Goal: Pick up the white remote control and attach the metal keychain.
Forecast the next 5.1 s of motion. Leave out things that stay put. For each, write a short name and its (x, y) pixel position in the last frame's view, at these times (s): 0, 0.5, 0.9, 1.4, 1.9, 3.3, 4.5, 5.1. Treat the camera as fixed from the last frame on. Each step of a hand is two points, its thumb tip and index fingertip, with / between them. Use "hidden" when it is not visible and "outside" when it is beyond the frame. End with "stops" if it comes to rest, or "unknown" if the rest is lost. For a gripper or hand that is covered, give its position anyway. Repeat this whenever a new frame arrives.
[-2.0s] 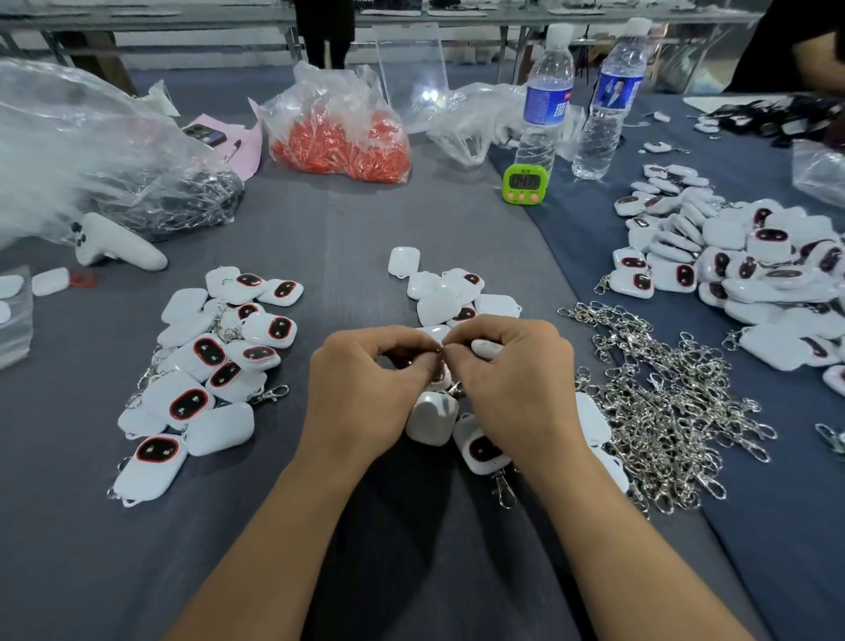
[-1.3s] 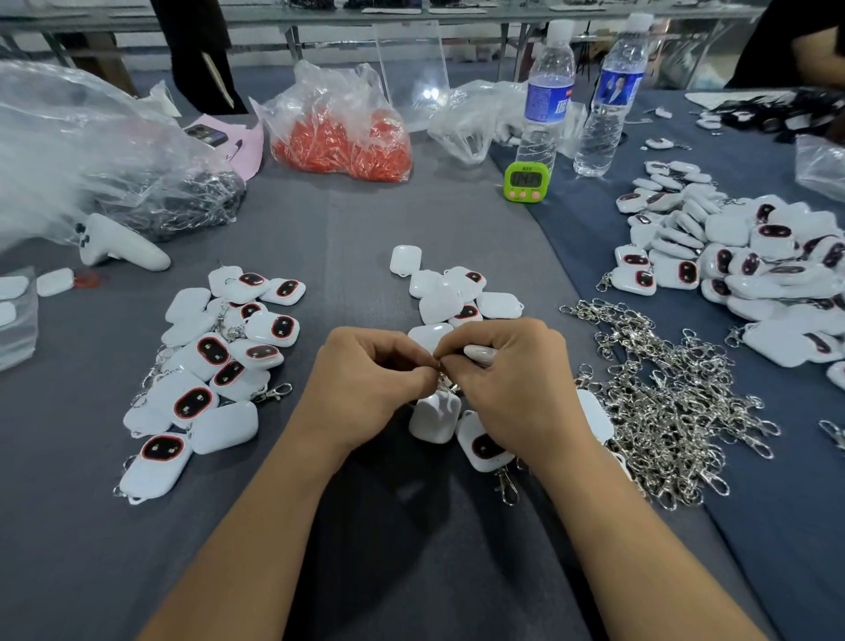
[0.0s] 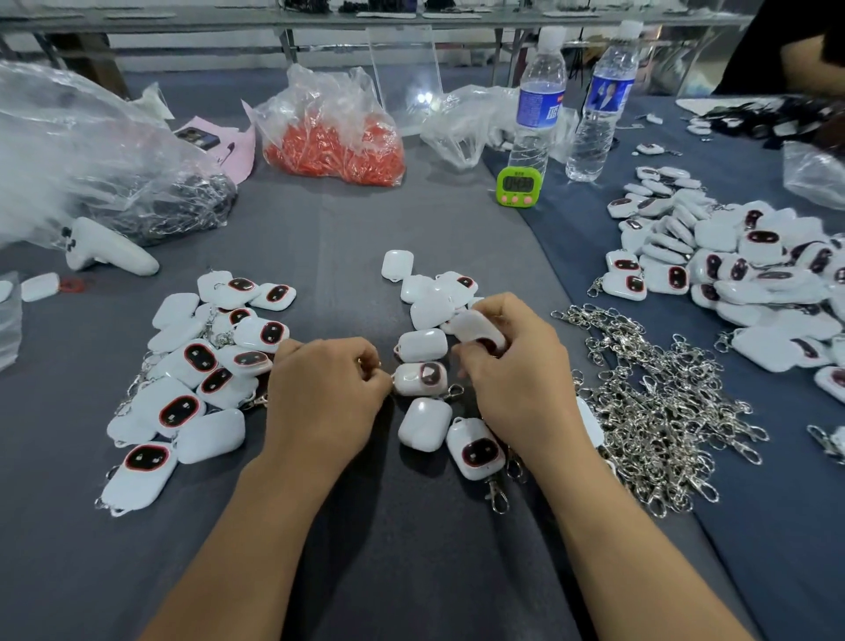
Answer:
white remote control: (478, 332) (442, 365) (436, 360) (434, 361) (433, 368) (432, 350) (468, 337) (474, 337)
metal keychain clasp: (376, 369) (370, 365) (398, 379) (397, 382) (397, 383) (405, 362) (446, 348) (452, 348)
left hand: (381, 366)/(378, 371) (373, 367)/(372, 371) (405, 380)/(409, 373) (407, 389)/(416, 374) (412, 384)/(416, 375) (403, 363)/(408, 363) (445, 350)/(455, 374) (456, 350)/(443, 388)
right hand: (468, 345)/(464, 330) (448, 383)/(430, 361) (435, 356)/(423, 345) (434, 351)/(417, 348) (431, 361)/(412, 354) (447, 340)/(430, 332) (470, 333)/(451, 318) (476, 333)/(452, 319)

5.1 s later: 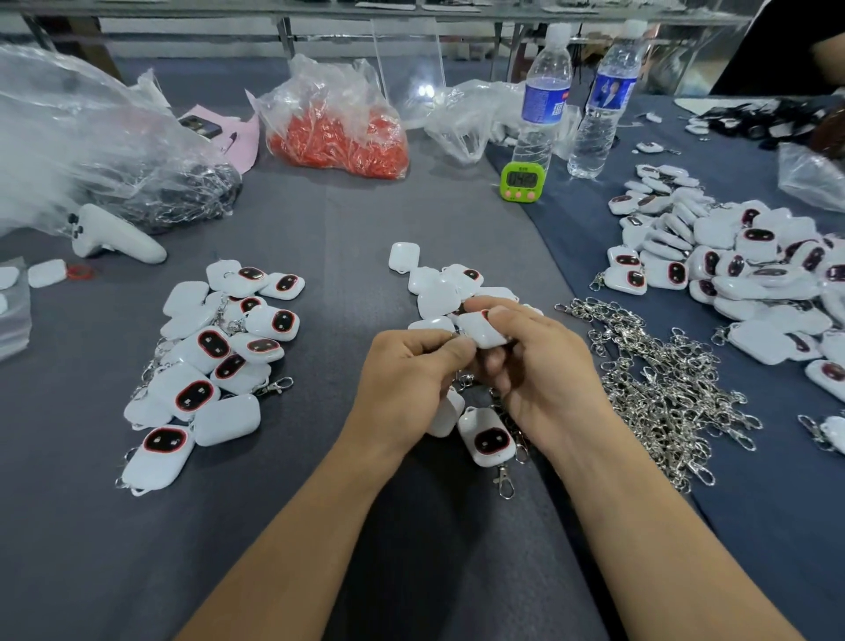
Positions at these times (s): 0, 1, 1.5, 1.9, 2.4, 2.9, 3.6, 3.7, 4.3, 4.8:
white remote control: (482, 328) (432, 335) (311, 329) (302, 336) stops
white remote control: (444, 411) (444, 411) (422, 401) (500, 339) (482, 331) (454, 345) (478, 332) (473, 337) (470, 335) (476, 332)
metal keychain clasp: (462, 337) (398, 327) hidden hidden hidden hidden hidden hidden hidden hidden
metal keychain clasp: (465, 382) hidden hidden (470, 369) (453, 357) (423, 353) (429, 350) (433, 354) stops
left hand: (466, 338)/(452, 375) (400, 328)/(403, 315) (304, 320)/(305, 283) (470, 369)/(469, 356) (446, 354)/(448, 353) (406, 360)/(428, 333) (415, 348)/(433, 330) (419, 355)/(440, 331) (428, 337)/(434, 330) (428, 351)/(441, 345)
right hand: (485, 323)/(462, 309) (435, 342)/(444, 304) (410, 418)/(415, 394) (489, 335)/(484, 324) (469, 342)/(474, 312) (432, 363)/(427, 328) (445, 341)/(457, 328) (440, 347)/(451, 331) (439, 350)/(450, 333) (442, 341)/(449, 327)

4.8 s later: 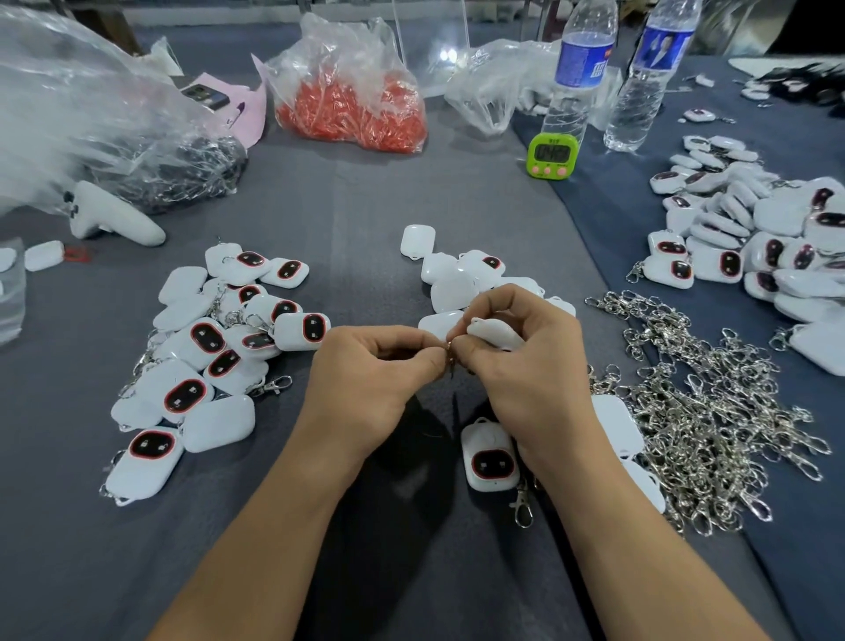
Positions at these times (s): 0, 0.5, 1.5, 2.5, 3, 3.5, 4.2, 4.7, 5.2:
white remote control: (495, 333) (491, 336) (465, 352) (462, 365) (484, 346) (465, 343) (481, 329) (488, 322) (482, 327)
metal keychain clasp: (449, 354) (445, 353) (434, 377) (434, 380) (453, 365) (442, 375) (456, 358) (463, 333) (450, 351)
left hand: (440, 352)/(454, 347) (444, 365)/(457, 357) (434, 388)/(438, 379) (444, 384)/(442, 379) (458, 358)/(464, 346) (443, 368)/(444, 364) (460, 345)/(469, 343) (463, 337)/(472, 326) (436, 348)/(432, 364)
right hand: (455, 342)/(464, 328) (447, 356)/(454, 336) (465, 350)/(448, 330) (461, 365)/(446, 347) (482, 338)/(466, 326) (464, 338)/(451, 320) (478, 320)/(463, 299) (487, 319)/(468, 299) (479, 318)/(471, 295)

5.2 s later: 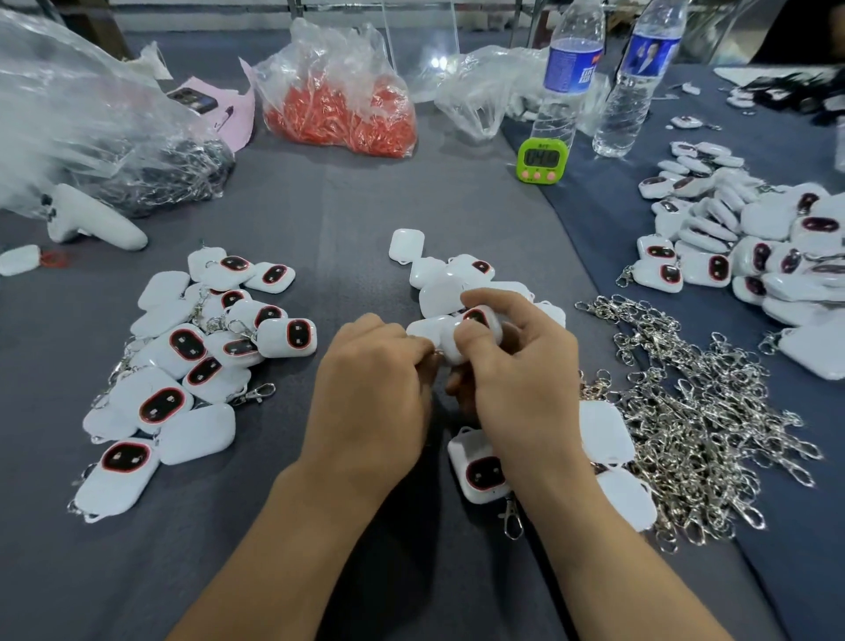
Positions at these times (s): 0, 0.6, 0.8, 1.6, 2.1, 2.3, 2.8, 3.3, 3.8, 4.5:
white remote control: (470, 333) (480, 323) (471, 330) (459, 327) (283, 299) (291, 301) stops
white remote control: (426, 332) (426, 332) (426, 332) (426, 332) (431, 356) (427, 357) (498, 312) (501, 310) (474, 315) (502, 337)
metal keychain clasp: (438, 357) (449, 350) (440, 352) (424, 344) (255, 310) hidden hidden hidden hidden hidden
metal keychain clasp: (530, 489) (530, 489) (530, 489) (530, 489) (530, 489) (530, 489) (530, 489) (520, 459) (440, 358) (442, 345)
left hand: (424, 354)/(420, 370) (449, 350)/(446, 371) (426, 358)/(419, 380) (420, 338)/(411, 368) (253, 333)/(260, 296) (344, 337)/(355, 316) (514, 414)/(524, 379) (532, 439)/(541, 431) (428, 346)/(442, 348) (444, 358)/(440, 333)
right hand: (467, 323)/(459, 300) (467, 322)/(468, 291) (460, 326)/(460, 302) (456, 318)/(451, 291) (441, 373)/(407, 342) (433, 371)/(413, 338) (528, 302)/(494, 299) (533, 304)/(491, 301) (473, 325)/(461, 306) (441, 358)/(440, 345)

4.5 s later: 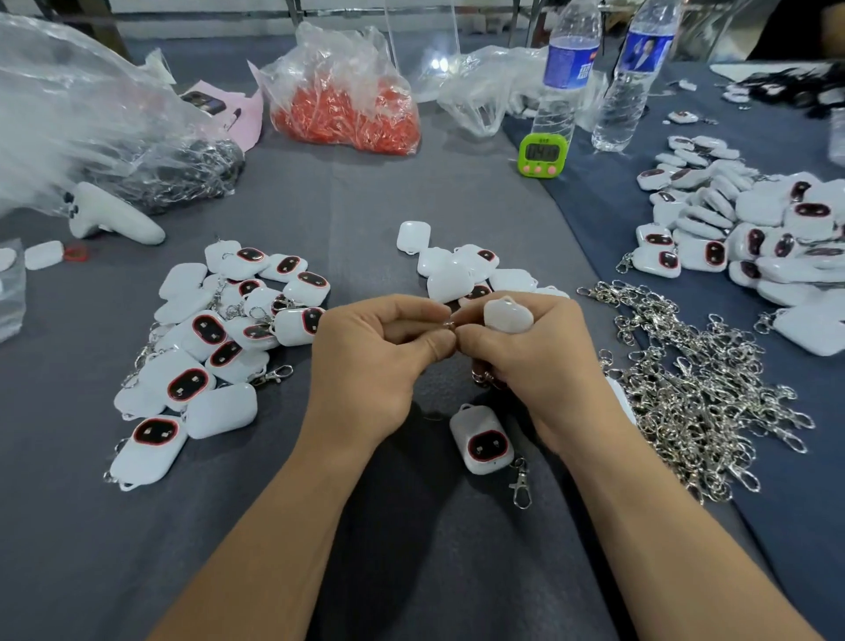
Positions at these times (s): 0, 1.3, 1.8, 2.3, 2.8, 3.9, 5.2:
white remote control: (508, 315) (495, 331) (494, 332) (506, 322) (504, 326) (486, 327) (492, 327)
metal keychain clasp: (452, 325) (459, 333) (460, 342) (456, 330) (456, 336) (448, 358) (460, 336)
left hand: (453, 337)/(449, 312) (457, 343)/(463, 333) (457, 353)/(465, 339) (459, 340)/(466, 334) (455, 344)/(464, 340) (458, 366)/(463, 345) (461, 341)/(463, 319)
right hand: (451, 337)/(450, 323) (466, 329)/(460, 304) (467, 334)/(454, 311) (459, 336)/(451, 328) (469, 330)/(456, 331) (466, 325)/(465, 294) (482, 326)/(470, 310)

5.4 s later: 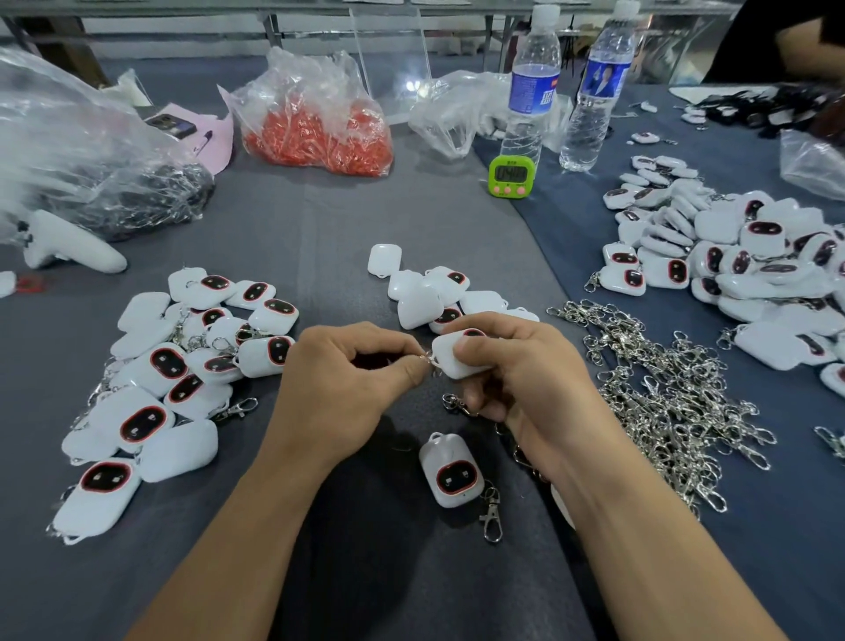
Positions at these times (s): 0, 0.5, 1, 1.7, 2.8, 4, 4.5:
white remote control: (462, 353) (450, 353) (465, 335) (467, 333) (465, 331) (414, 341) (442, 335)
metal keychain clasp: (432, 363) (417, 363) (429, 337) (429, 342) (436, 354) (390, 328) (397, 327)
left hand: (429, 365)/(429, 356) (406, 362)/(420, 351) (425, 341)/(429, 337) (432, 347)/(442, 347) (447, 341)/(455, 358) (398, 338)/(398, 320) (393, 330)/(400, 314)
right hand: (453, 350)/(440, 337) (437, 352)/(431, 337) (454, 333)/(447, 315) (456, 332)/(451, 311) (470, 320)/(452, 303) (407, 371)/(407, 311) (463, 314)/(434, 316)

